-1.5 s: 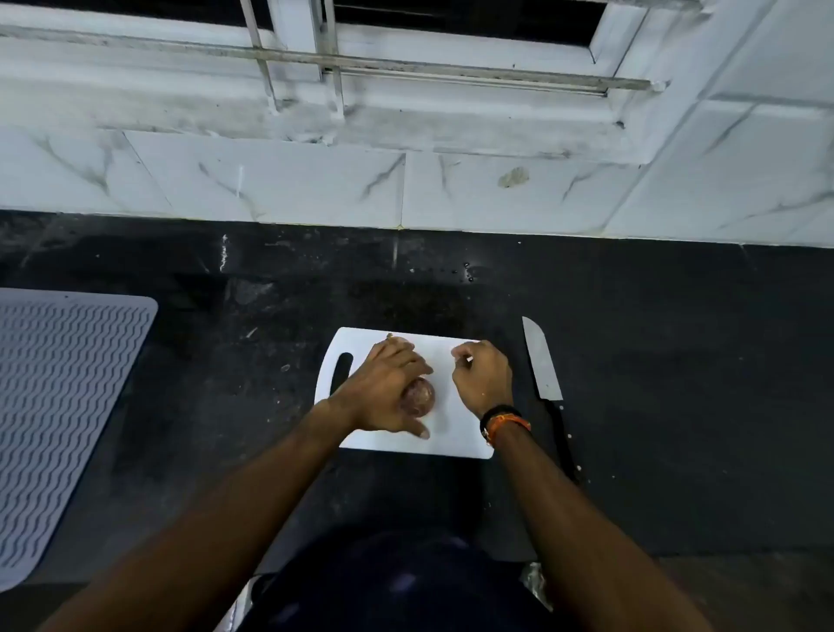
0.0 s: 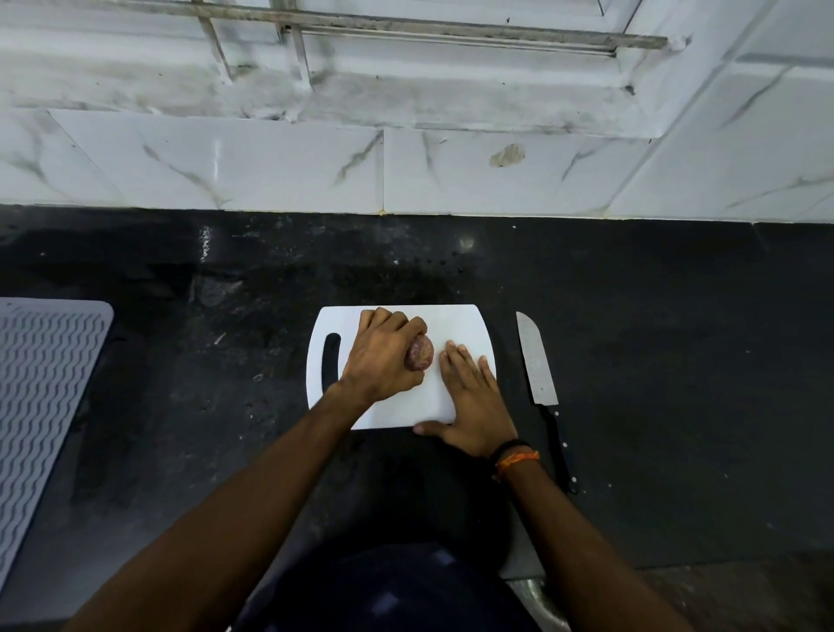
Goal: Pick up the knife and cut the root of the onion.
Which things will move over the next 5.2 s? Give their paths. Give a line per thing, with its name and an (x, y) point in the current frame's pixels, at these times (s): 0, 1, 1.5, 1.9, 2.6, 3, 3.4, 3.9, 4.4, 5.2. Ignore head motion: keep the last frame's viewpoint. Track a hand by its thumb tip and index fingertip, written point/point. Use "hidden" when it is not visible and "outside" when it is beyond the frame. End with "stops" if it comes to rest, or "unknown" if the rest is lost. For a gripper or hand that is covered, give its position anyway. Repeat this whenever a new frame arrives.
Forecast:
black-handled kitchen knife: (543, 391) (540, 382) (522, 371) (462, 349) (454, 352) (455, 349) (456, 348) (447, 345) (444, 338) (444, 339)
dark red onion: (416, 352) (414, 339) (417, 342) (425, 342) (425, 344) (421, 341) (420, 341) (422, 336) stops
left hand: (421, 376)/(417, 333) (420, 366)/(412, 311) (420, 370)/(415, 320) (431, 363)/(424, 317) (432, 353)/(429, 323) (433, 364)/(428, 319) (421, 362)/(425, 322) (433, 353)/(428, 332) stops
right hand: (414, 422)/(442, 351) (525, 408)/(566, 389) (519, 390)/(540, 384) (458, 368)/(467, 356) (449, 371)/(455, 360) (452, 369)/(458, 355) (453, 369)/(456, 358) (447, 366)/(452, 343) (444, 366)/(454, 336) (440, 366)/(448, 339)

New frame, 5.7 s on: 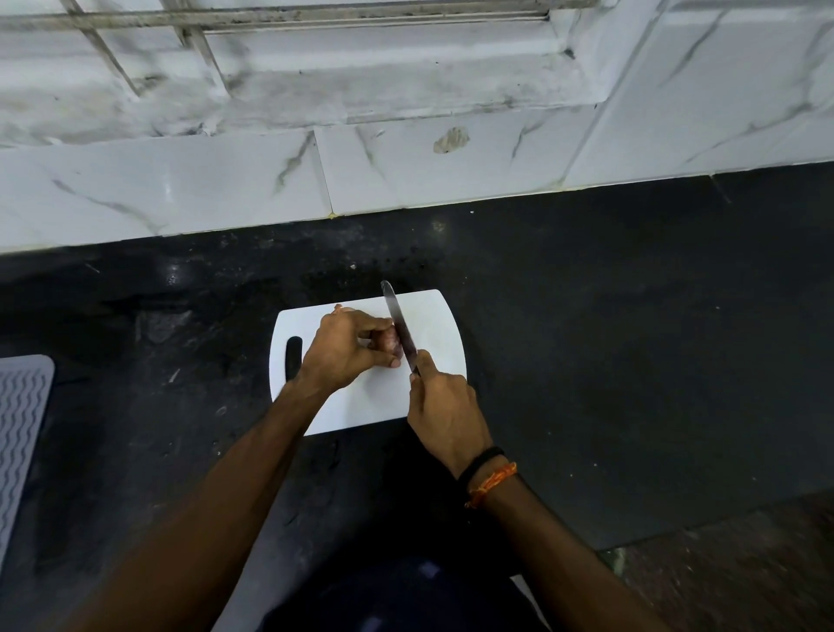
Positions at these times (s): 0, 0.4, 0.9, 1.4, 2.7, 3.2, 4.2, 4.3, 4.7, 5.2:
black-handled kitchen knife: (408, 349) (411, 350) (407, 347) (407, 348) (417, 376) (416, 378) (426, 383) stops
dark red onion: (387, 340) (389, 340) (388, 342) (387, 340) (389, 345) (390, 345) (394, 351) (399, 349) (398, 356) (388, 359)
left hand: (399, 357)/(390, 336) (399, 353)/(391, 331) (399, 359)/(389, 325) (399, 356)/(388, 323) (399, 362)/(386, 334) (404, 363)/(388, 338) (410, 374)/(395, 332) (415, 371)/(399, 330) (408, 382)/(394, 334) (404, 376)/(382, 345)
right hand: (410, 373)/(416, 345) (413, 376)/(415, 351) (409, 375)/(413, 349) (409, 381)/(414, 351) (422, 422)/(432, 379) (427, 434)/(432, 387) (435, 414)/(438, 382) (436, 411)/(439, 381) (436, 410)/(440, 376) (432, 409)/(436, 375)

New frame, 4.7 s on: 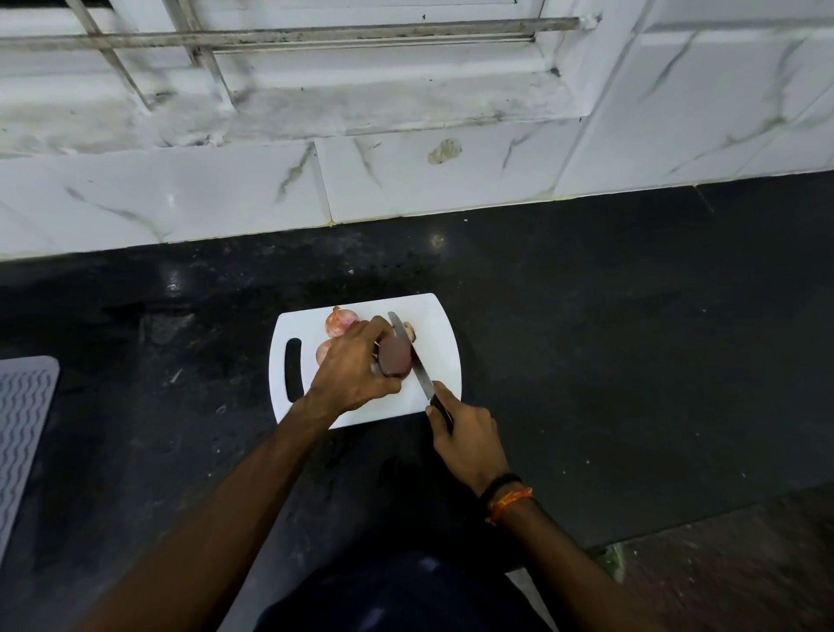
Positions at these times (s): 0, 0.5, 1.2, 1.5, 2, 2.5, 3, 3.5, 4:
black-handled kitchen knife: (422, 377) (420, 376) (412, 367) (409, 367) (408, 357) (410, 361) (405, 352) (412, 369) (409, 365)
left hand: (404, 379)/(390, 334) (400, 373)/(378, 343) (392, 375)/(388, 348) (392, 375)/(387, 353) stops
right hand: (431, 406)/(435, 374) (427, 405)/(431, 373) (416, 393)/(420, 364) (414, 388)/(421, 364) (412, 380)/(415, 356) (413, 389)/(416, 362) (407, 378)/(412, 351) (414, 399)/(419, 369) (413, 391)/(417, 364)

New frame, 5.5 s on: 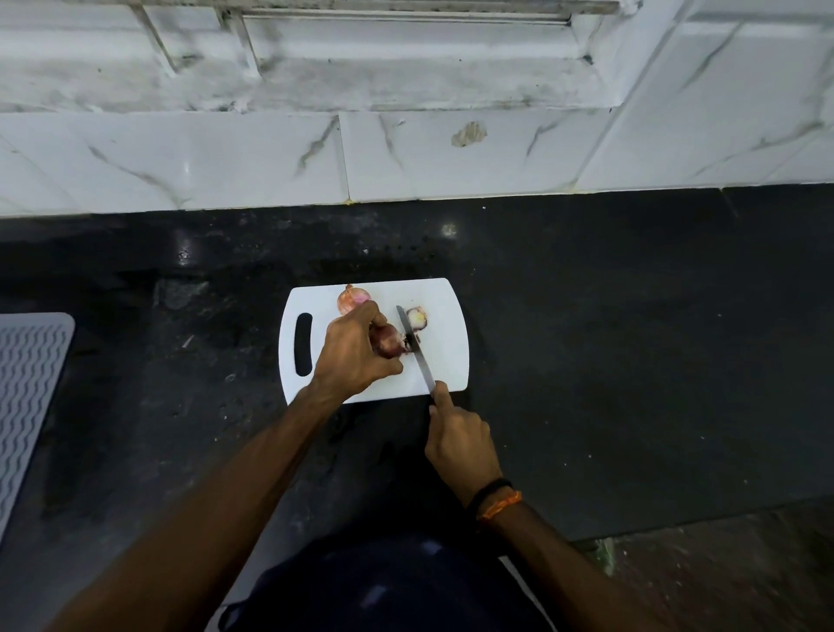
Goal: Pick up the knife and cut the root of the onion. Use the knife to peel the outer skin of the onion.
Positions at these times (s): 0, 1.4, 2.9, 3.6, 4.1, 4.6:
black-handled kitchen knife: (425, 370) (433, 354) (388, 311) (390, 309) (388, 303) (388, 302)
dark red onion: (387, 341) (366, 315) (372, 339) (377, 337) stops
left hand: (403, 366)/(384, 328) (366, 316)/(366, 309) (368, 331)/(379, 313) (371, 324)/(379, 324) (364, 328)/(373, 323) (376, 343)/(377, 330)
right hand: (432, 409)/(438, 377) (443, 383)/(445, 372) (412, 330)/(421, 330) (392, 331)/(412, 332) (394, 328)/(401, 347) (394, 316)/(409, 341)

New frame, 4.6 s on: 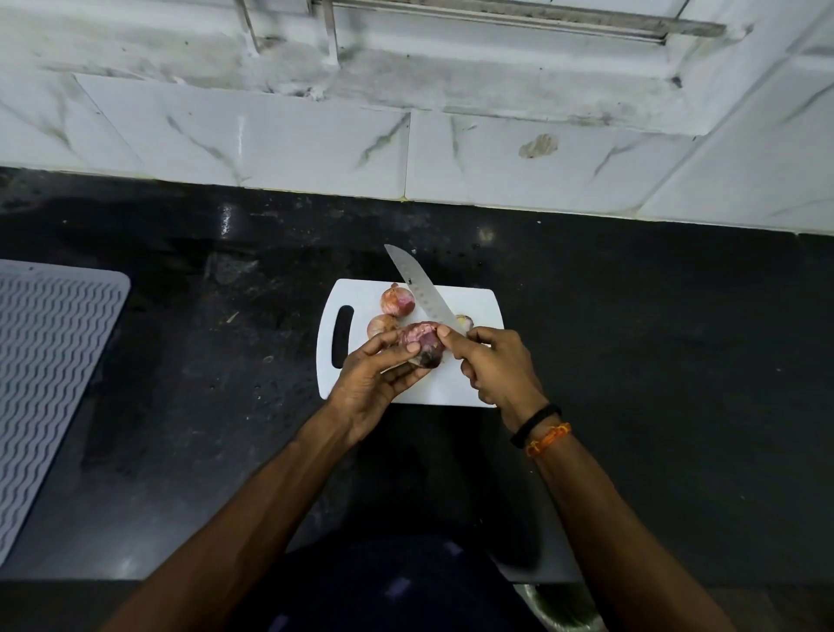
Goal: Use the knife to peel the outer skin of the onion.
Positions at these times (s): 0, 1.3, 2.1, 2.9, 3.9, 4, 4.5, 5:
black-handled kitchen knife: (437, 310) (449, 288) (451, 299) (498, 287) (469, 307) (471, 305) (442, 302) (436, 302)
dark red onion: (422, 344) (409, 340) (403, 338) (416, 325) stops
strip of onion skin: hidden (441, 314) (442, 320) (470, 325) (435, 370) stops
left hand: (419, 349)/(419, 336) (403, 340)/(409, 315) (409, 359)/(406, 320) (408, 322)/(414, 320) (417, 320)/(422, 312) (418, 320)/(424, 312) (421, 320)/(420, 302) (421, 325)/(420, 311)
right hand: (442, 325)/(451, 351) (455, 300)/(466, 330) (455, 307)/(465, 336) (507, 307)/(510, 341) (460, 338)/(477, 335) (469, 336)/(481, 333) (459, 326)/(461, 333) (447, 323)/(465, 344)

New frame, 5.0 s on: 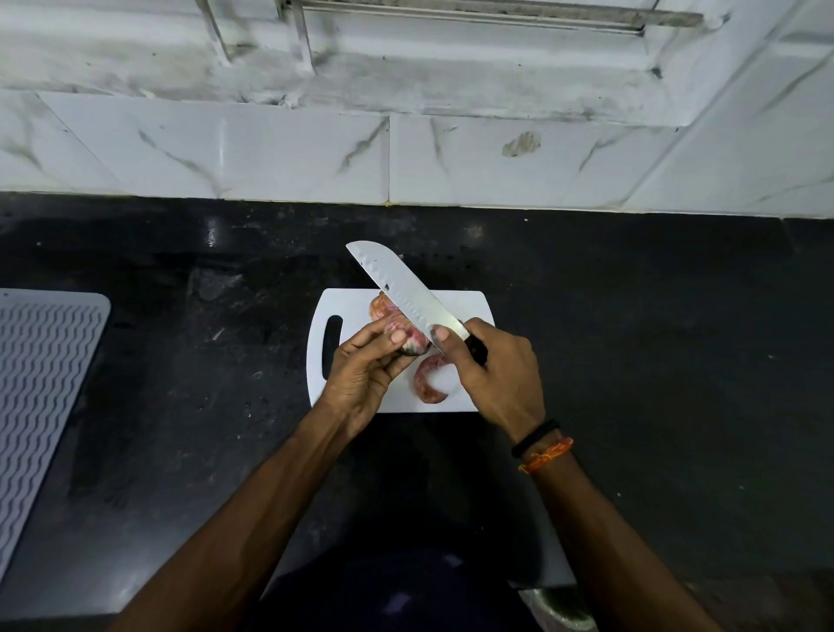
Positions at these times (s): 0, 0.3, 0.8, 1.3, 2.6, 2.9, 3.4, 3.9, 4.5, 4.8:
black-handled kitchen knife: (425, 311) (431, 310) (448, 305) (442, 310) (452, 304) (437, 308) (437, 303) (451, 303) (440, 315) (448, 310)
dark red onion: (408, 335) (412, 336) (419, 328) stops
left hand: (410, 336)/(409, 319) (406, 333)/(411, 324) (411, 316)/(417, 318) (401, 316)/(417, 312) (405, 314)/(417, 309) (404, 315)/(419, 309) (408, 316)/(412, 318) (408, 315)/(417, 311) (420, 333)/(413, 309) (417, 335)/(411, 300)
right hand: (437, 332)/(457, 353) (432, 329)/(456, 358) (458, 326)/(486, 367) (448, 331)/(479, 361) (454, 322)/(484, 356) (444, 328)/(476, 358) (440, 318)/(476, 354) (451, 328)/(484, 368) (439, 336)/(469, 364) (453, 332)/(476, 364)

